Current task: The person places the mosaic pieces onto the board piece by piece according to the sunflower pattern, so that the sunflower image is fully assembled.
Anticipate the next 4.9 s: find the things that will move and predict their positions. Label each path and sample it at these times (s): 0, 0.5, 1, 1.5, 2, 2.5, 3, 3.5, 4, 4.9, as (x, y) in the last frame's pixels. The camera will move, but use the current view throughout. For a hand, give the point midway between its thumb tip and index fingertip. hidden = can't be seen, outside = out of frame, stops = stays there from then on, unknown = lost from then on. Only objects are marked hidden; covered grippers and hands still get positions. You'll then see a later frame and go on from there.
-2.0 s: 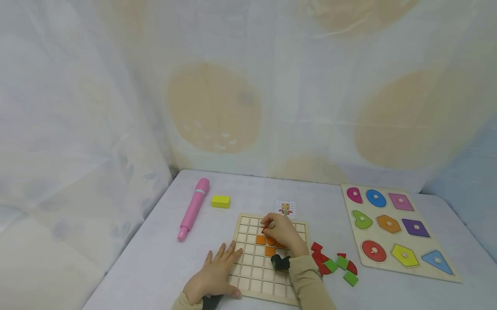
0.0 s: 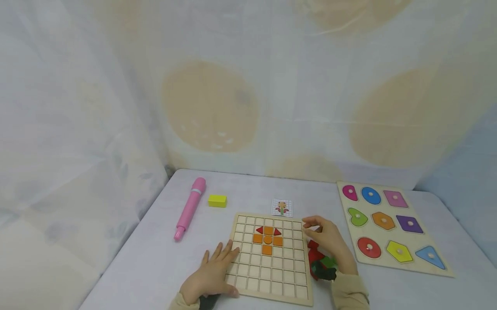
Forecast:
small red triangle tile: (320, 256) (320, 256) (321, 256) (321, 251) (321, 251) (320, 245) (304, 240) (288, 237) (281, 245) (277, 250)
right hand: (305, 225) (317, 244) (320, 253) (321, 252) (320, 250) (321, 247) (304, 240) (288, 240) (279, 247) (276, 249)

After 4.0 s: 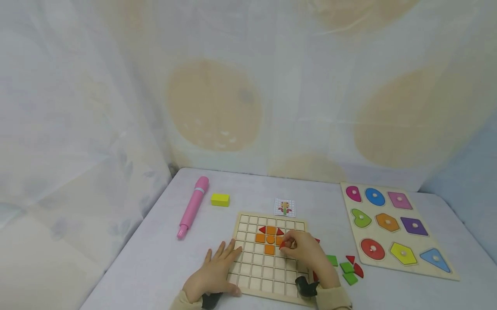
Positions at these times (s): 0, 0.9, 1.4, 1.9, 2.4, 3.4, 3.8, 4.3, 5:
small red triangle tile: (351, 258) (351, 258) (351, 258) (351, 258) (351, 258) (349, 255) (349, 253) (348, 252) (346, 242)
right hand: (282, 247) (279, 249) (282, 244) (315, 236) (349, 247) (350, 255) (349, 254) (346, 253) (345, 245)

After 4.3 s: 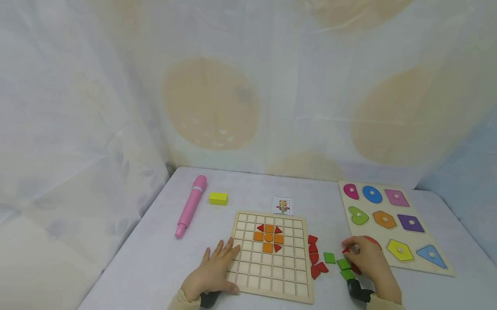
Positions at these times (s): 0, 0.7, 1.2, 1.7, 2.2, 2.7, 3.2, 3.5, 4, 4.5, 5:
small red triangle tile: (346, 250) (343, 239) (332, 231) (314, 229) (300, 232) (283, 236) (273, 238) (264, 240) (258, 243) stops
right hand: (344, 251) (343, 243) (331, 233) (313, 230) (299, 233) (282, 238) (273, 241) (264, 241) (260, 242) stops

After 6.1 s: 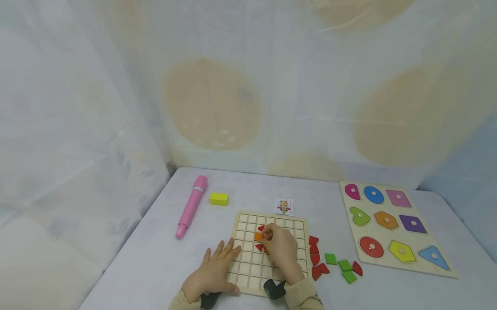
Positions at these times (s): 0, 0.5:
right hand: (263, 238) (279, 226)

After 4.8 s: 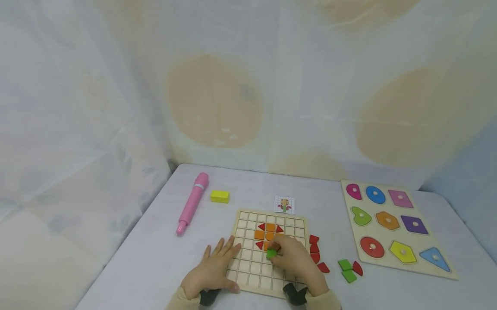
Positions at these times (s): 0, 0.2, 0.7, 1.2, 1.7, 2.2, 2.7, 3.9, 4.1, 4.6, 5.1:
green square tile: (345, 264) (345, 264) (345, 264) (345, 264) (345, 264) (345, 264) (344, 264) (325, 251) (318, 251) (305, 252) (275, 264)
right hand: (270, 256) (269, 257) (267, 260) (278, 251) (312, 245) (339, 249) (342, 265) (323, 254) (317, 253) (303, 254) (274, 266)

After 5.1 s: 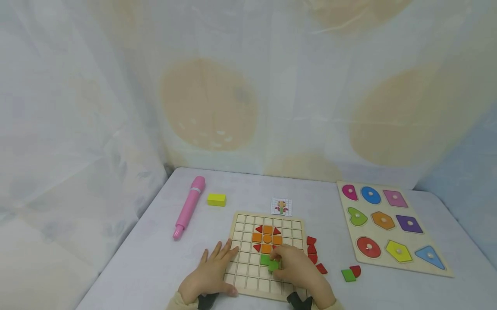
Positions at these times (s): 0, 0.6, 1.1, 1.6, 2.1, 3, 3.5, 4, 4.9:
green square tile: (273, 266) (265, 271) stops
green square tile: (349, 275) (349, 275) (349, 275) (349, 275) (349, 275) (348, 276) (338, 273) (338, 272) (326, 253)
right hand: (272, 269) (266, 275) (263, 276) (298, 246) (341, 255) (351, 273) (337, 270) (338, 272) (322, 256)

